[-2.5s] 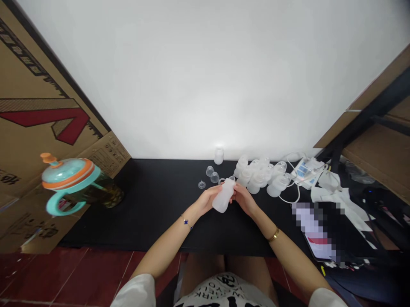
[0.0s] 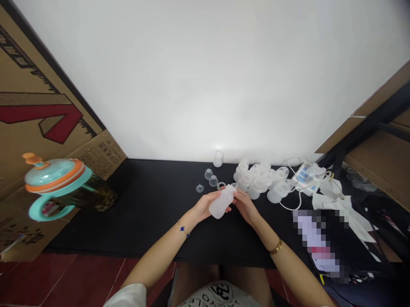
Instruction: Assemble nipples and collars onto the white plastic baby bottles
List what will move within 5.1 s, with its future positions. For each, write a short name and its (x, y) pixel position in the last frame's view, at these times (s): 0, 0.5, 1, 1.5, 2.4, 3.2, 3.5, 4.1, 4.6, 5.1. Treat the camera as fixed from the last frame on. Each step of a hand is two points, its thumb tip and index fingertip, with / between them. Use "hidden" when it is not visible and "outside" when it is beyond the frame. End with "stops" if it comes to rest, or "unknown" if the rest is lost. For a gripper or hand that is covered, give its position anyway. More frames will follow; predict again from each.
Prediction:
white plastic baby bottle with nipple: (222, 202) (224, 205) (225, 204) (227, 206) (227, 205) (226, 204) (227, 204) (227, 203) (205, 183) (196, 177)
left hand: (220, 191)/(230, 194) (223, 194)/(233, 195) (226, 199)/(231, 194) (228, 203)/(232, 195) (229, 204)/(231, 195) (230, 204)/(229, 193) (230, 205)/(229, 194) (231, 203)/(230, 193) (203, 178)/(205, 174) (196, 173)/(196, 173)
right hand: (232, 191)/(224, 190) (235, 190)/(224, 189) (233, 190)/(226, 190) (232, 192)/(224, 192) (231, 191)/(223, 190) (231, 191)/(223, 189) (230, 191)/(224, 190) (232, 188)/(225, 190) (225, 196)/(222, 190) (224, 197)/(221, 192)

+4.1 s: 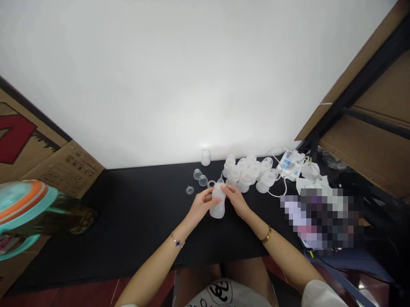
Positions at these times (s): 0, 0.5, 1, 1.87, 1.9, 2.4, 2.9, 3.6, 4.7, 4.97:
white plastic baby bottle with nipple: (218, 200) (193, 184) (184, 179) (204, 187) (203, 187) (204, 190) (209, 194) (202, 186) (196, 187) (196, 192)
clear dome bottle cap: (203, 181) (203, 181) (203, 181) hidden hidden hidden (220, 193) (218, 187) stops
left hand: (222, 200)/(220, 190) (190, 179)/(193, 175) (182, 175)/(183, 175) (208, 188)/(205, 179) (208, 188)/(205, 179) (209, 192)/(205, 181) (212, 192)/(211, 185) (201, 183)/(205, 179) (198, 184)/(199, 177) (200, 188)/(201, 183)
right hand: (221, 185)/(215, 188) (216, 194)/(212, 188) (215, 195)/(211, 190) (214, 196)/(211, 191) (214, 196)/(211, 191) (215, 196)/(212, 189) (214, 199)/(213, 189) (224, 182)/(215, 187) (220, 189)/(218, 182) (222, 184)/(218, 184)

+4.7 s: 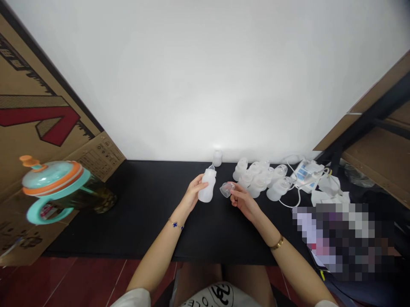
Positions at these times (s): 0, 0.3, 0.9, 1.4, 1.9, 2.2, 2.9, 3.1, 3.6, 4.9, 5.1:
white plastic baby bottle with nipple: (207, 185) (207, 191) (206, 200) (209, 201) (210, 201) (211, 201) (212, 200) (212, 200) (213, 199) (216, 197) (222, 200)
left hand: (210, 183)/(211, 176) (211, 187)/(212, 182) (211, 194)/(214, 194) (214, 196)/(217, 198) (216, 196)/(218, 197) (217, 196)/(219, 196) (217, 196)/(220, 194) (217, 196)/(220, 193) (219, 194)/(219, 189) (221, 195)/(222, 187) (223, 193)/(225, 191)
right hand: (230, 190)/(228, 183) (233, 186)/(228, 185) (234, 183)/(230, 184) (230, 187)/(229, 187) (230, 187)/(228, 186) (230, 187)/(228, 186) (230, 187)/(227, 186) (231, 187)/(227, 185) (230, 187)/(227, 184) (232, 188)/(231, 176) (236, 185)/(234, 176)

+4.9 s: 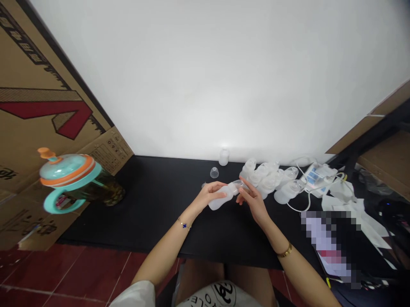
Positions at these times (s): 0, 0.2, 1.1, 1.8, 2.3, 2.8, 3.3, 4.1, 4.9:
white plastic baby bottle with nipple: (222, 197) (228, 200) (241, 213) (271, 202) (278, 196) stops
clear dome bottle cap: (236, 187) (239, 186) (238, 193) (284, 194) (286, 189) stops
left hand: (228, 195)/(228, 187) (230, 194)/(232, 191) (235, 201)/(237, 199) (235, 202)/(237, 201) (236, 202)/(236, 201) (236, 203)/(236, 201) (236, 203)/(236, 201) (217, 183)/(217, 181) (215, 182)/(212, 168)
right hand: (239, 188)/(238, 176) (243, 186)/(241, 176) (240, 190)/(237, 183) (278, 191)/(283, 185) (275, 185)/(282, 182) (276, 184)/(282, 184) (279, 183)/(283, 183) (233, 197)/(231, 196) (230, 194)/(227, 189)

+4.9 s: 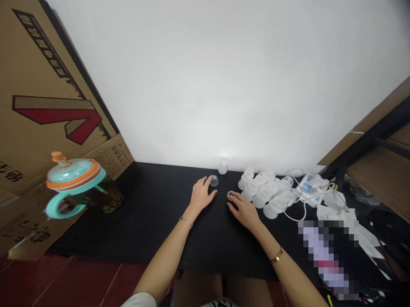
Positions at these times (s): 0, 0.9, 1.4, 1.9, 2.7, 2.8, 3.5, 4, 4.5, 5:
clear silicone nipple: hidden (211, 189) (217, 188) (213, 185) (215, 189) (216, 190) (219, 193) (224, 196) (226, 198) (227, 199)
left hand: (215, 190)/(212, 176) (211, 189)/(209, 187) (214, 187)/(215, 187) (211, 187)/(212, 184) (215, 184)/(213, 185) (216, 185)/(214, 186) (220, 190)/(216, 190) (228, 201)/(223, 194) (229, 205)/(227, 194) (230, 207)/(230, 194)
right hand: (230, 203)/(226, 198) (228, 203)/(227, 203) (234, 196)/(231, 198) (235, 195)/(233, 198) (236, 196)/(233, 197) (237, 194)/(234, 197) (237, 194)/(234, 196) (237, 194)/(234, 196) (236, 195)/(232, 197) (234, 196)/(229, 199)

